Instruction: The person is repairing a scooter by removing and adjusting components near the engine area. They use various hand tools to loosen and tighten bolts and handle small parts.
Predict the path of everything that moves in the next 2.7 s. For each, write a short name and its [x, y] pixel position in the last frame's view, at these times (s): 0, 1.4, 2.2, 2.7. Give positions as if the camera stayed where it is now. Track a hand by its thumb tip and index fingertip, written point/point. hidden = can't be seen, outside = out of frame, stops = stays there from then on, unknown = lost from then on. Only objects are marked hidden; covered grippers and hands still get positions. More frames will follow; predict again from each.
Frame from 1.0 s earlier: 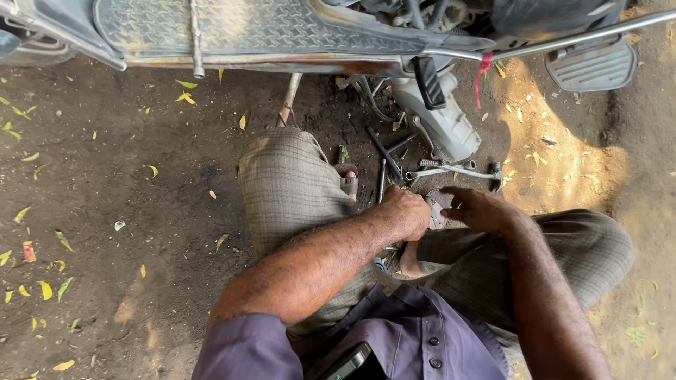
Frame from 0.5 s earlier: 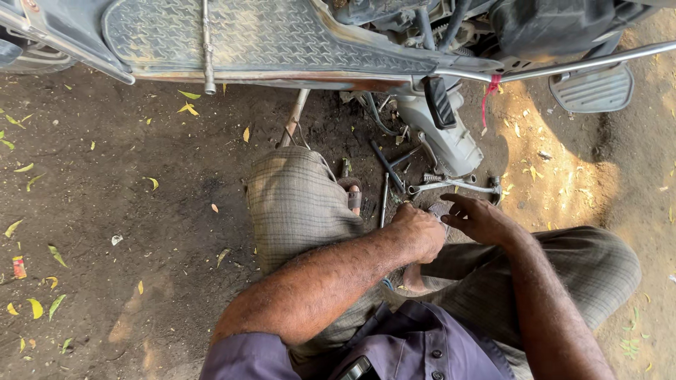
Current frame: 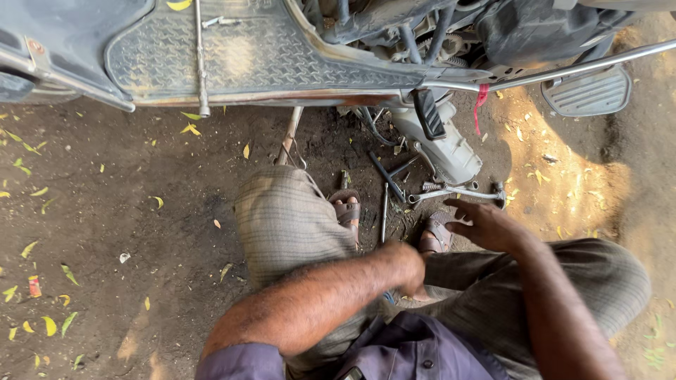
teal and grey power tool: [389, 298] [379, 283] [388, 287] [391, 298]
left hand: [407, 296]/[402, 285] [395, 324]/[386, 315] [404, 329]/[399, 323] [384, 323]/[381, 321]
right hand: [447, 225]/[446, 201] [533, 249]/[537, 215] [534, 243]/[538, 206] [512, 329]/[493, 320]

